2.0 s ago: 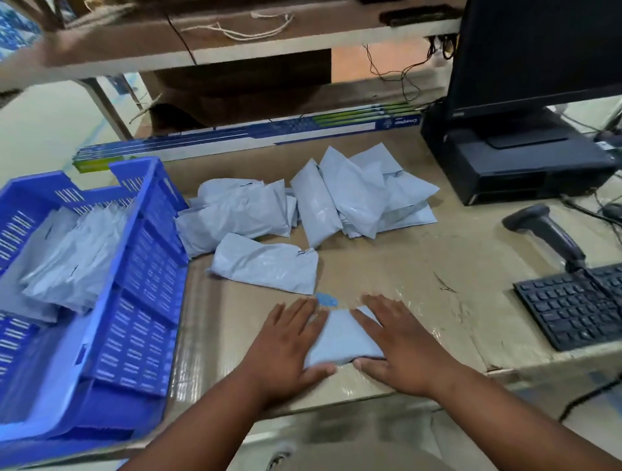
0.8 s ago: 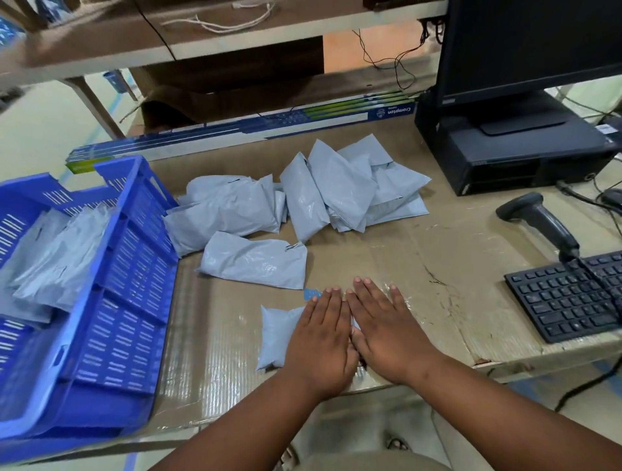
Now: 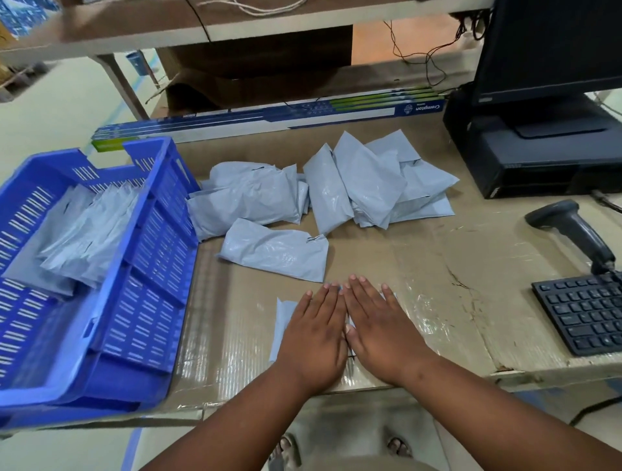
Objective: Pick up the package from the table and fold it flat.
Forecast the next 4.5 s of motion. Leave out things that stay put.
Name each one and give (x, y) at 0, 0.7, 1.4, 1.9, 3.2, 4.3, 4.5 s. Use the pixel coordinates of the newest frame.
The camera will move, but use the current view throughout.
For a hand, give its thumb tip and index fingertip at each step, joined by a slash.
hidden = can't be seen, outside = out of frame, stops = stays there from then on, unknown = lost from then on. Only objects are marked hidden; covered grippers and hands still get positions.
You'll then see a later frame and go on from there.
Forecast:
grey plastic mailer package: (335, 328) (333, 327) (334, 322) (332, 313) (343, 312) (328, 313) (336, 311)
left hand: (343, 330)/(342, 294) (321, 325)/(319, 293) (303, 327)/(296, 296) (305, 355)/(296, 308) (347, 349)/(337, 293) (312, 327)/(300, 287) (296, 324)/(281, 286)
right hand: (349, 322)/(348, 288) (330, 324)/(332, 289) (309, 330)/(307, 295) (312, 360)/(307, 311) (349, 336)/(347, 288) (348, 316)/(347, 277) (384, 305)/(384, 269)

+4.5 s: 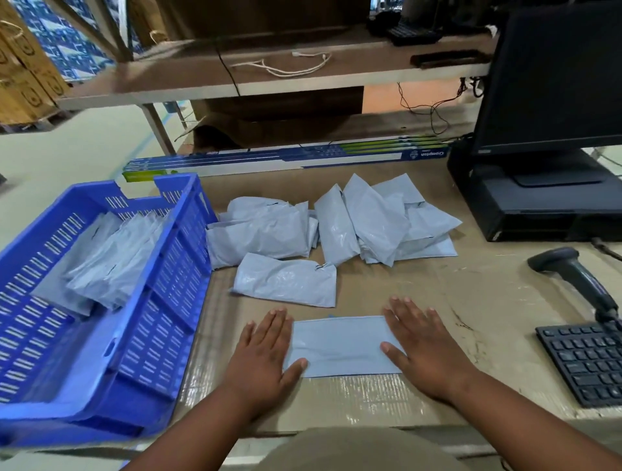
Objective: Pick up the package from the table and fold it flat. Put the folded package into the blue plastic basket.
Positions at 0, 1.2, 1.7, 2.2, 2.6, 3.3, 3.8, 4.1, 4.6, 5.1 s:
grey plastic mailer package: (340, 346) (337, 347) (347, 356) (252, 260) (98, 215) (160, 264) (162, 267) (159, 266) hidden hidden
grey plastic mailer package: (286, 281) (286, 281) (286, 281) (286, 281) (286, 281) (286, 281) (286, 281) (286, 281) (286, 281) (251, 288)
left hand: (300, 356)/(288, 317) (300, 352)/(288, 313) (330, 345)/(316, 330) (228, 252)/(213, 259) (66, 216)/(48, 223) (147, 278)/(126, 278) (138, 271)/(130, 265) (148, 254)/(128, 252) (183, 206)/(175, 199) (259, 308)/(264, 280)
right hand: (388, 342)/(388, 305) (379, 336)/(378, 301) (350, 339)/(354, 321) (254, 242)/(263, 229) (102, 178)/(108, 167) (170, 227)/(168, 224) (169, 226)/(168, 229) (162, 219)/(159, 214) (213, 190)/(222, 188) (284, 308)/(282, 285)

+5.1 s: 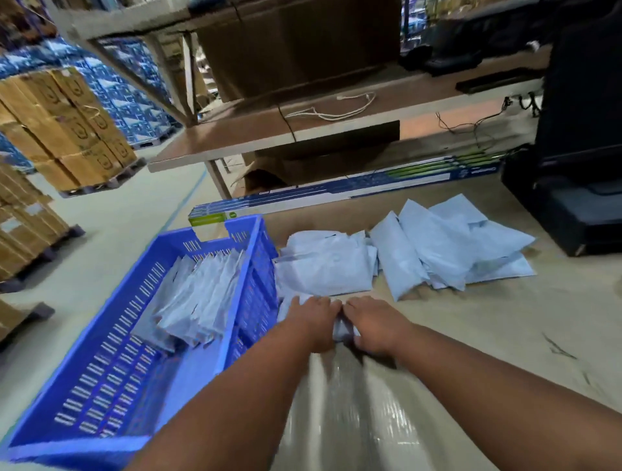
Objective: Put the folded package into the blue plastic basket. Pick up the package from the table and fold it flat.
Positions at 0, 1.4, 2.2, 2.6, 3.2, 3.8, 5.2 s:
grey plastic mailer package: (335, 320) (449, 386) (447, 380) (438, 384) (441, 384) (442, 391) (431, 358)
left hand: (330, 340)/(332, 311) (400, 380)/(387, 349) (414, 372)/(402, 338) (434, 380)/(421, 346) (435, 373)/(423, 339) (465, 377)/(453, 340) (396, 392)/(383, 350)
right hand: (356, 340)/(350, 316) (407, 372)/(403, 344) (420, 364)/(410, 335) (439, 371)/(432, 343) (442, 365)/(432, 337) (473, 370)/(463, 340) (399, 388)/(394, 348)

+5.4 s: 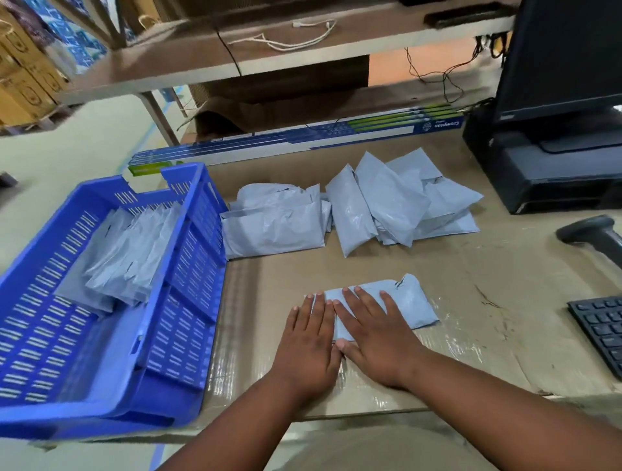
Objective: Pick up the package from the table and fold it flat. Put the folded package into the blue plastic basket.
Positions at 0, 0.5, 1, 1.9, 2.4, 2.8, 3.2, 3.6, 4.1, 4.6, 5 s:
grey plastic mailer package: (374, 309) (371, 307) (372, 310) (386, 312) (374, 320) (365, 323) (376, 317) (362, 320) (377, 316) (333, 305) (206, 247)
left hand: (336, 342)/(328, 305) (369, 331)/(363, 295) (370, 331)/(362, 297) (374, 335)/(367, 299) (359, 330)/(352, 301) (318, 333)/(313, 299) (366, 330)/(371, 303) (340, 335)/(327, 295) (361, 330)/(347, 292) (317, 308)/(300, 305) (194, 261)/(170, 263)
right hand: (340, 339)/(339, 303) (375, 328)/(373, 294) (376, 330)/(373, 292) (406, 320)/(401, 288) (368, 325)/(363, 298) (413, 313)/(408, 279) (370, 325)/(360, 291) (391, 319)/(387, 284) (406, 319)/(405, 282) (392, 324)/(381, 292) (243, 294)/(222, 265)

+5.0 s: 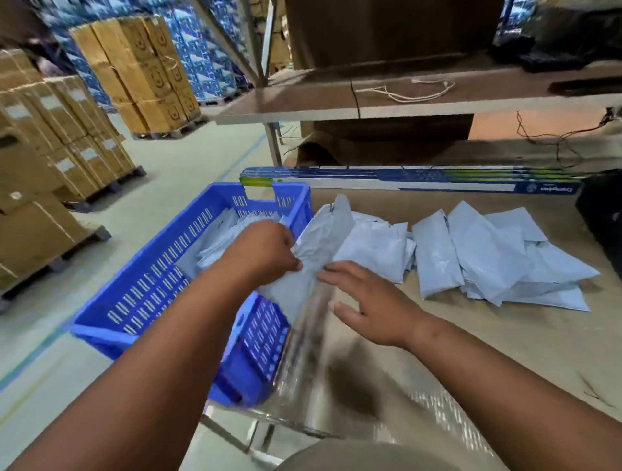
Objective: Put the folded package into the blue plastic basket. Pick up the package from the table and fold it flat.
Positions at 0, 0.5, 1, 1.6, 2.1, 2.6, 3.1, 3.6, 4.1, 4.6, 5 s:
grey plastic mailer package: (311, 254) (251, 226) (276, 258) hidden hidden hidden hidden hidden hidden hidden hidden
grey plastic mailer package: (372, 251) (372, 251) (372, 251) (372, 251) (359, 257) (390, 326) (455, 385) (459, 386) (454, 385) (456, 383) (448, 381)
left hand: (298, 264)/(280, 260) (248, 230)/(234, 229) (266, 250)/(262, 250) (275, 217)/(269, 219) (344, 280)/(346, 249) (379, 341)/(376, 311) (444, 412)/(434, 356) (401, 369)/(401, 339) (396, 374)/(393, 337) (400, 370)/(394, 338) (433, 378)/(428, 348)
right hand: (332, 303)/(319, 274) (258, 257)/(260, 252) (266, 254)/(259, 252) (312, 258)/(312, 241) (362, 281)/(360, 245) (405, 349)/(401, 315) (492, 416)/(477, 370) (416, 368)/(409, 341) (408, 371)/(403, 339) (410, 365)/(405, 335) (446, 375)/(440, 351)

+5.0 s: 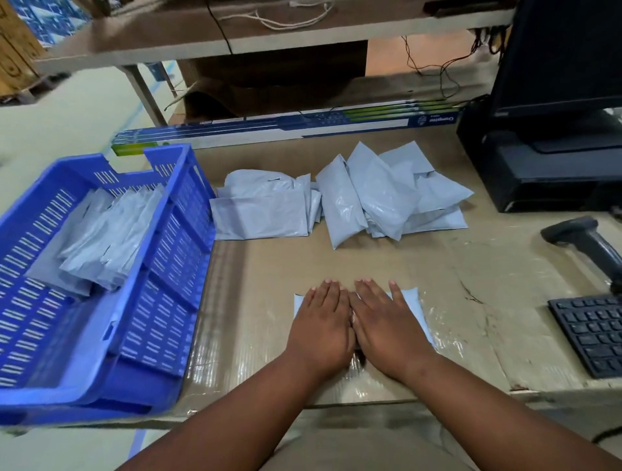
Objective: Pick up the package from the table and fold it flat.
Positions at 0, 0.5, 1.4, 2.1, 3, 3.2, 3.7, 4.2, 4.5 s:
grey plastic mailer package: (362, 320) (359, 321) (357, 325) (347, 313) (350, 311) (350, 312) (351, 312) stops
left hand: (347, 323)/(342, 295) (348, 316)/(342, 289) (381, 317)/(375, 287) (339, 321)/(327, 283) (323, 354)/(310, 303) (320, 354)/(309, 304) (324, 349)/(313, 301) (359, 349)/(347, 293) (361, 348)/(347, 293)
right hand: (357, 317)/(352, 295) (357, 313)/(352, 288) (390, 313)/(386, 286) (356, 317)/(352, 285) (323, 352)/(322, 300) (321, 353)/(321, 300) (323, 346)/(320, 298) (364, 342)/(361, 295) (363, 342)/(362, 294)

